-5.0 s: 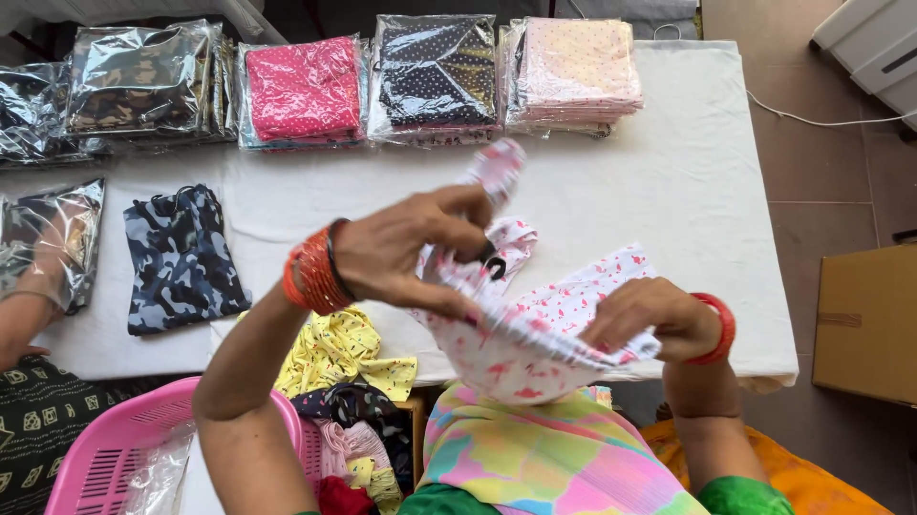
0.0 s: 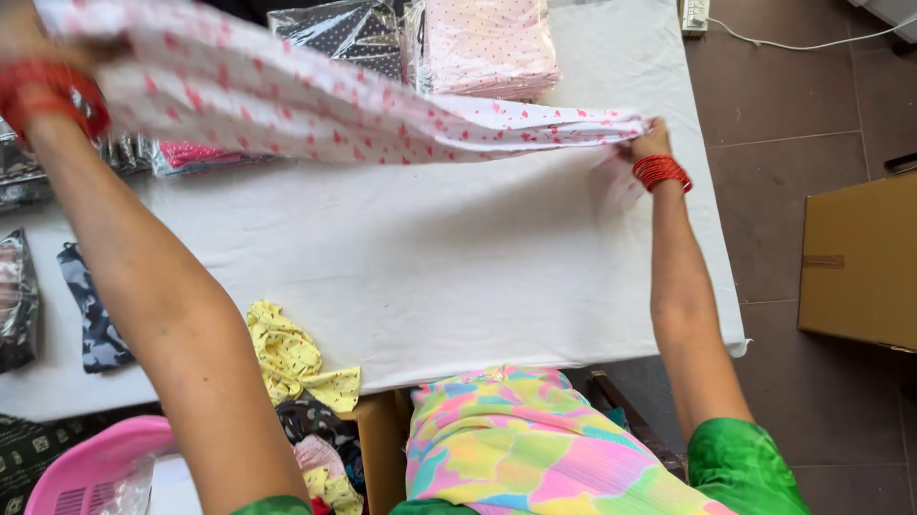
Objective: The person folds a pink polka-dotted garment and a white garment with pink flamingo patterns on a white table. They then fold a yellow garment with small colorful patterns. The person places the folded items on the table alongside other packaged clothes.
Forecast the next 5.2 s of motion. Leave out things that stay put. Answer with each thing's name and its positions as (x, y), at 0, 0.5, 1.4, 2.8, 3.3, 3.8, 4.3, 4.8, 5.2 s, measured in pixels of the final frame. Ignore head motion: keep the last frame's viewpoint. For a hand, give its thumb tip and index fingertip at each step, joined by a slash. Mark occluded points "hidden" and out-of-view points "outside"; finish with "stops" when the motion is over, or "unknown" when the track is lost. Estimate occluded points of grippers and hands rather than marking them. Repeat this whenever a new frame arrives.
white pants with pink flamingo print: (365, 114) (479, 258) (514, 269) (515, 281) (509, 280) (515, 279) (525, 272) (516, 289) (519, 286)
left hand: (127, 66)/(99, 46) (265, 331)/(259, 316) (246, 349)/(231, 339) (316, 344)/(280, 340) (326, 329)/(296, 326) (393, 325)/(377, 306) (427, 327)/(434, 318) (439, 356)/(442, 344) (432, 287)/(443, 268)
right hand: (630, 130)/(637, 120) (654, 244)/(661, 216) (720, 238)/(739, 238) (732, 299)/(759, 295) (678, 216)/(708, 224) (701, 200)/(718, 198) (749, 207)/(757, 206) (749, 282)/(760, 283) (704, 244)/(711, 221)

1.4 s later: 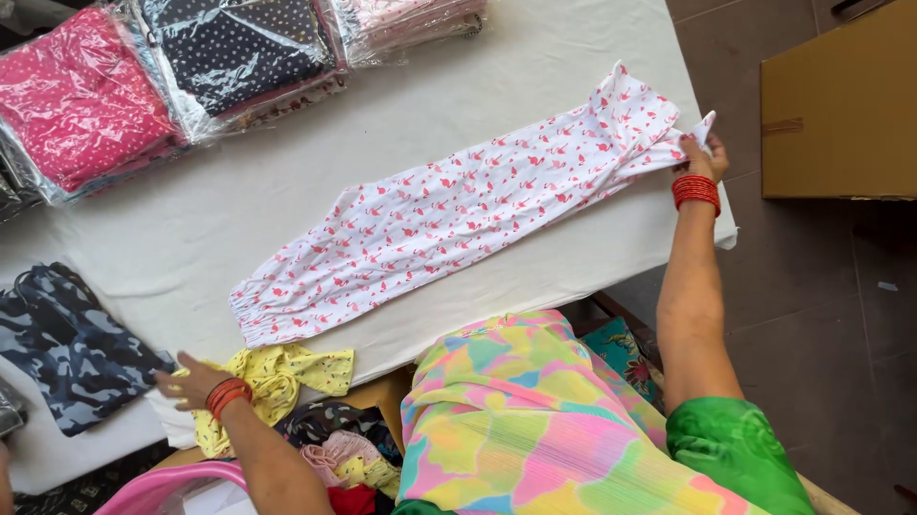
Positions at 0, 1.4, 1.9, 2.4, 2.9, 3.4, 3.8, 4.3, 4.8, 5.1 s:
white pants with pink flamingo print: (473, 207) (475, 223) (469, 223) (476, 219) (484, 213) (479, 230) (481, 229) (483, 226) (472, 181) (474, 182)
left hand: (206, 357)/(185, 352) (282, 333)/(241, 339) (286, 317)/(253, 322) (358, 299)/(334, 283) (394, 293)/(399, 282) (413, 319)/(413, 306) (388, 250)/(395, 227) (373, 199)/(372, 193) (346, 181)/(340, 171) (414, 189)/(385, 166)
right hand: (683, 134)/(701, 130) (698, 196)/(724, 187) (636, 115)/(668, 118) (660, 94)/(677, 89) (710, 94)/(719, 91) (713, 173)/(724, 172) (667, 145)/(673, 118) (663, 137)/(670, 123) (663, 61)/(668, 43) (545, 143)/(554, 106)

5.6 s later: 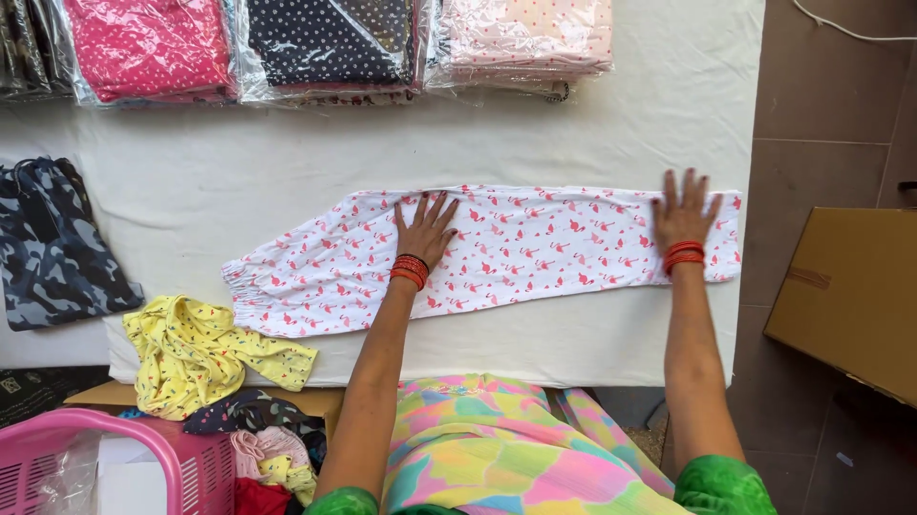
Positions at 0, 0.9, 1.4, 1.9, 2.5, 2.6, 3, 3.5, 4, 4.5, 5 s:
white pants with pink flamingo print: (494, 246) (494, 239) (477, 237) (479, 236) (458, 249) (454, 242) (475, 236) (489, 236) (495, 233) (479, 235) (467, 240)
left hand: (459, 237)/(462, 206) (506, 215)/(497, 180) (391, 205)/(373, 175) (310, 260)/(292, 225) (326, 285)/(300, 256) (293, 279)/(264, 254) (346, 275)/(327, 245) (404, 234)/(385, 201) (420, 181)/(405, 149) (403, 234)/(389, 203) (343, 239)/(360, 233)
right hand: (648, 197)/(664, 168) (614, 214)/(635, 184) (700, 214)/(728, 187) (480, 271)/(477, 239) (329, 258)/(313, 230) (327, 206)/(316, 172) (362, 286)/(357, 252) (560, 243)/(582, 210) (726, 222)/(763, 233) (703, 226)/(745, 227) (602, 179)/(631, 178)

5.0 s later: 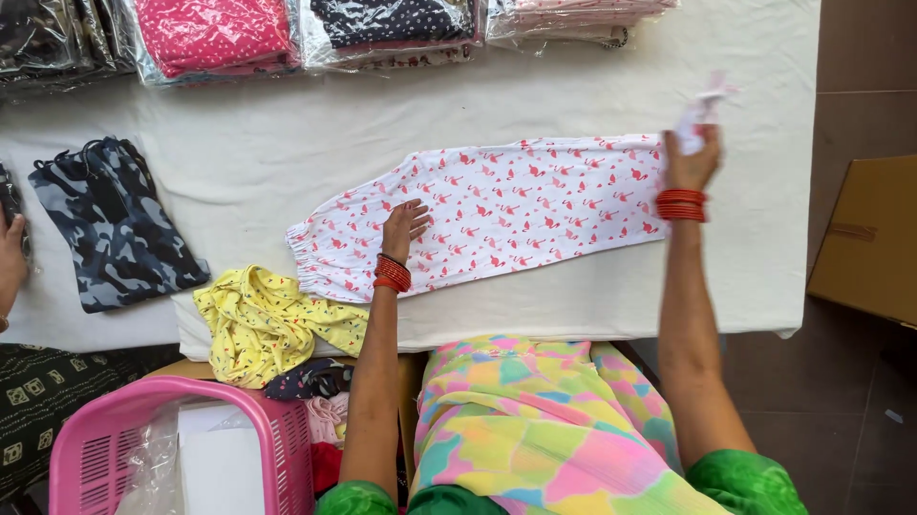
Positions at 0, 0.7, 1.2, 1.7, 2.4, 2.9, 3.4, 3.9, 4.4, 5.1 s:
white pants with pink flamingo print: (523, 205) (468, 217) (451, 223) (490, 226) (507, 216) (497, 214) (497, 210) (488, 220) stops
left hand: (406, 206)/(419, 202) (409, 214)/(400, 199) (363, 209)/(365, 203) (400, 231)/(390, 218) (434, 259)/(413, 254) (432, 257)/(411, 251) (426, 272)/(407, 258) (476, 289)/(478, 263) (468, 302)/(469, 279) (476, 311)/(479, 284)
right hand: (663, 136)/(691, 133) (440, 323)/(427, 299) (517, 262)/(523, 236) (564, 260)/(577, 238) (535, 303)/(531, 283) (431, 209)/(424, 194) (415, 190)/(417, 185) (469, 244)/(454, 217) (459, 188)/(450, 156) (454, 219)/(436, 188)

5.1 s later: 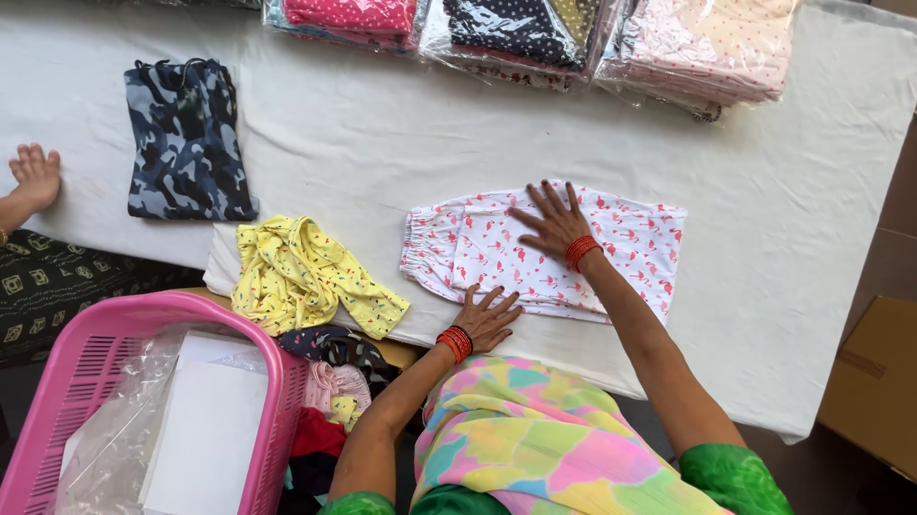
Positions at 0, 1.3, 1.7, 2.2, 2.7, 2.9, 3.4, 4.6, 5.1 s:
white pants with pink flamingo print: (547, 252) (544, 242) (540, 239) (529, 248) (533, 236) (535, 241) (539, 247) (488, 239) (489, 236)
left hand: (510, 332)/(519, 307) (535, 259)/(534, 222) (474, 292)/(487, 263) (537, 283)/(547, 253) (510, 289)/(515, 257) (542, 248)/(534, 218) (556, 215)/(548, 192) (190, 181)/(219, 199) (530, 221)/(528, 200)
right hand: (517, 238)/(508, 205) (575, 245)/(602, 216) (632, 280)/(667, 259) (550, 251)/(553, 222) (673, 207)/(711, 194) (651, 261)/(684, 248) (647, 269)/(657, 263) (442, 257)/(454, 227) (506, 300)/(521, 253)

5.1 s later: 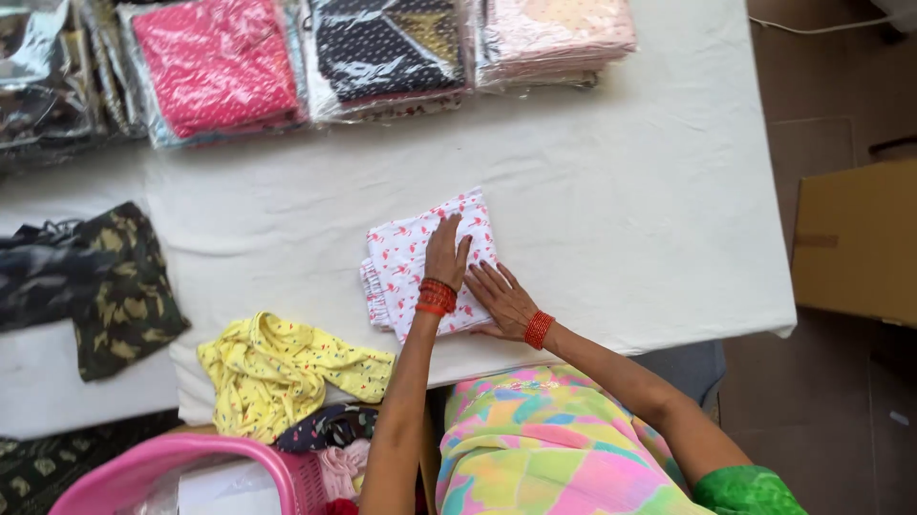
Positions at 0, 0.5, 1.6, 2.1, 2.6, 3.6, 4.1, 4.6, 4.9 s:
white pants with pink flamingo print: (430, 266) (452, 275) (475, 273) (474, 273) (480, 274) (461, 283) (464, 269) (462, 253) (461, 257)
left hand: (464, 237)/(455, 218) (497, 210)/(489, 203) (505, 201)/(494, 190) (504, 203)/(496, 200) (500, 199)/(496, 195) (521, 234)/(531, 211) (501, 194)/(502, 163) (448, 259)/(413, 239) (427, 260)/(399, 240)
right hand: (469, 321)/(466, 272) (511, 314)/(509, 270) (554, 312)/(555, 299) (549, 304)/(553, 295) (561, 305)/(560, 299) (496, 298)/(511, 262) (511, 341)/(519, 304) (494, 255)/(507, 217) (482, 254)/(495, 216)

